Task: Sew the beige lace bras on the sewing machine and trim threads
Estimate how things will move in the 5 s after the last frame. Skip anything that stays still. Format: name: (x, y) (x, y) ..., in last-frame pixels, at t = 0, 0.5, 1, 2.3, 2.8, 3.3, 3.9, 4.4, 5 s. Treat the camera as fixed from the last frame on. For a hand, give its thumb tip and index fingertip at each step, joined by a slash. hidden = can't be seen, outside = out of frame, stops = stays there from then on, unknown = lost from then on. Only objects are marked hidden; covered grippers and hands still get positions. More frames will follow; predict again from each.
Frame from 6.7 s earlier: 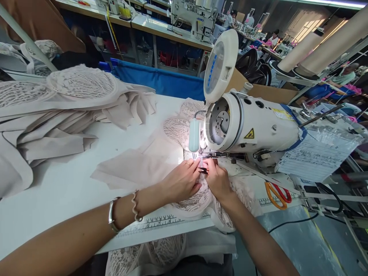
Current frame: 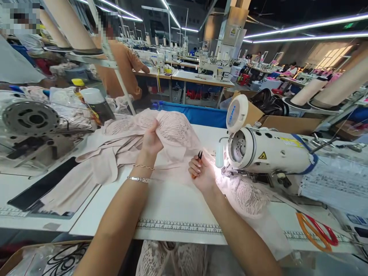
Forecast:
beige lace bra: (173, 136) (158, 120) (180, 237) outside outside outside outside outside outside
small black thread snips: (200, 156) (200, 169) (214, 232) (252, 255) outside outside outside outside outside
left hand: (156, 118)/(168, 115) (117, 98)/(141, 89) outside (185, 245)/(175, 257) (223, 234)/(216, 229) outside (201, 259)/(202, 259) (198, 251)/(199, 251) outside
right hand: (199, 151)/(198, 159) (202, 160)/(197, 172) (205, 233)/(212, 245) (250, 265)/(253, 275) outside outside outside (259, 258)/(257, 256) outside

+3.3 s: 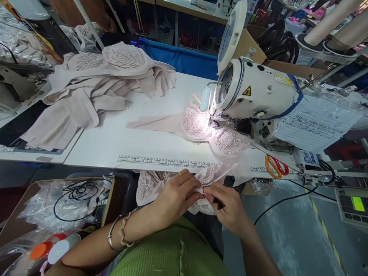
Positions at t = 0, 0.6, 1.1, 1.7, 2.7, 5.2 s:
beige lace bra: (198, 193) (195, 187) (199, 186) (199, 198) (207, 191) (177, 188)
small black thread snips: (216, 201) (242, 196) (237, 186) (216, 193) (226, 188) (197, 184)
left hand: (202, 189)/(203, 191) (178, 176)/(178, 176) (176, 173)/(177, 173) (206, 197)/(202, 201) (206, 186)/(197, 191) (158, 179)/(162, 177)
right hand: (208, 192)/(201, 197) (227, 189)/(227, 194) (224, 177)/(223, 177) (204, 193)/(207, 198) (211, 182)/(218, 184) (199, 187)/(198, 186)

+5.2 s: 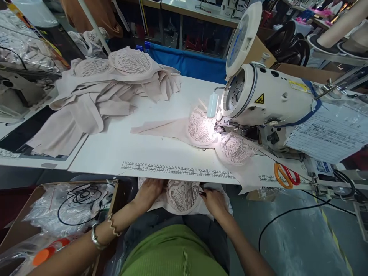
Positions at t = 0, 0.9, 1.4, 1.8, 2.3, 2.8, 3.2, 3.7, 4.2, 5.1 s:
beige lace bra: (217, 140) (214, 138) (213, 137) (212, 135) (211, 137) (208, 135) (206, 140) (203, 140) (204, 133) (204, 129)
beige lace bra: (181, 195) (167, 194) stops
small black thread snips: (202, 190) (234, 139) (224, 144) (222, 144) (225, 143) (221, 144) (220, 145) (223, 148) stops
left hand: (161, 185)/(166, 182) (206, 141)/(206, 145) (205, 136)/(211, 137) (203, 130)/(208, 134) (214, 149)/(215, 139) (204, 133)/(212, 133) (212, 139)/(215, 141) (211, 138)/(216, 141) (207, 133)/(207, 139) (208, 137)/(208, 139)
right hand: (203, 194)/(203, 193) (233, 136)/(231, 136) (230, 142)/(216, 136) (229, 143)/(215, 136) (227, 141)/(223, 140) (227, 142)/(215, 135) (227, 144)/(214, 135) (227, 142)/(215, 139) stops

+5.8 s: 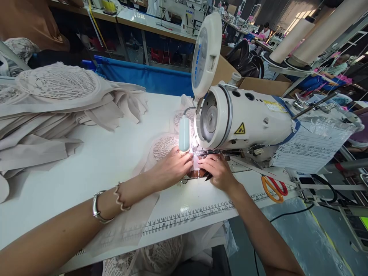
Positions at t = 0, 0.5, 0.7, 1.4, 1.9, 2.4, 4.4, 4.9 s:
beige lace bra: (178, 150) (177, 149) (176, 145) (173, 131) (170, 128) stops
beige lace bra: (28, 90) (28, 90) (28, 90) (28, 90) (33, 102) (142, 189) (175, 206) (164, 218)
small black thread snips: (208, 176) (209, 175) (209, 173) (211, 179) (215, 192) (212, 257) (184, 205) (178, 221)
left hand: (188, 165)/(190, 167) (185, 163)/(195, 164) (184, 158)/(193, 160) (165, 145)/(163, 130) outside (90, 210)/(108, 195) (173, 227)/(177, 237) (149, 188)/(147, 206)
right hand: (205, 164)/(198, 168) (206, 164)/(198, 169) (210, 163)/(196, 164) (215, 174)/(199, 173) (219, 193)/(202, 186) (172, 270)/outside (179, 201)/(181, 211) (174, 222)/(179, 233)

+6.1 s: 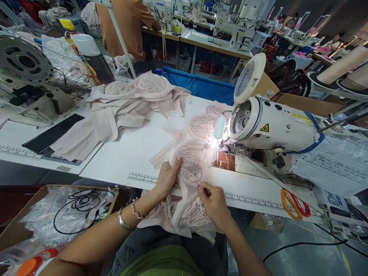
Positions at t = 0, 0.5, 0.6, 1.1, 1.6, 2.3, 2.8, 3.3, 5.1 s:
beige lace bra: (189, 188) (206, 182) (219, 187) (222, 177) (220, 180) (220, 179) (220, 179) (220, 180) (213, 171)
small black thread snips: (206, 191) (220, 185) (233, 184) (228, 160) (223, 162) (219, 162) (219, 162) (220, 161) (224, 167)
left hand: (185, 155)/(184, 166) (201, 165)/(203, 158) (216, 184)/(222, 178) (218, 162)/(219, 156) (219, 170)/(218, 158) (218, 169)/(219, 157) (218, 168)/(219, 154) (218, 167)/(219, 155) (216, 163)/(217, 162)
right hand: (197, 185)/(205, 198) (217, 187)/(218, 193) (226, 184)/(231, 189) (224, 158)/(225, 163) (225, 159)/(222, 160) (223, 159)/(219, 152) (224, 159)/(219, 152) (225, 160)/(221, 156) (229, 169)/(220, 153)

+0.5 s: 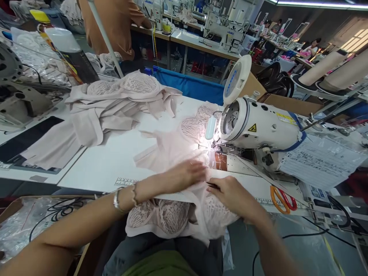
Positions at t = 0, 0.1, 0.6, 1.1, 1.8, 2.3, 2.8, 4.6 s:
beige lace bra: (198, 184) (211, 188) (215, 177) (212, 181) (212, 180) (213, 179) (212, 180) (206, 172)
small black thread snips: (213, 186) (225, 184) (220, 160) (215, 163) (211, 162) (211, 162) (213, 161) (216, 167)
left hand: (193, 167)/(195, 159) (209, 185)/(214, 178) (210, 162)/(212, 157) (212, 170)/(211, 159) (210, 170)/(212, 158) (210, 169)/(211, 155) (211, 168)/(211, 155) (208, 163)/(209, 163)
right hand: (209, 188)/(210, 194) (219, 185)/(223, 190) (216, 158)/(217, 163) (217, 159)/(214, 160) (215, 159)/(211, 152) (216, 160)/(211, 152) (218, 160)/(213, 156) (221, 169)/(213, 153)

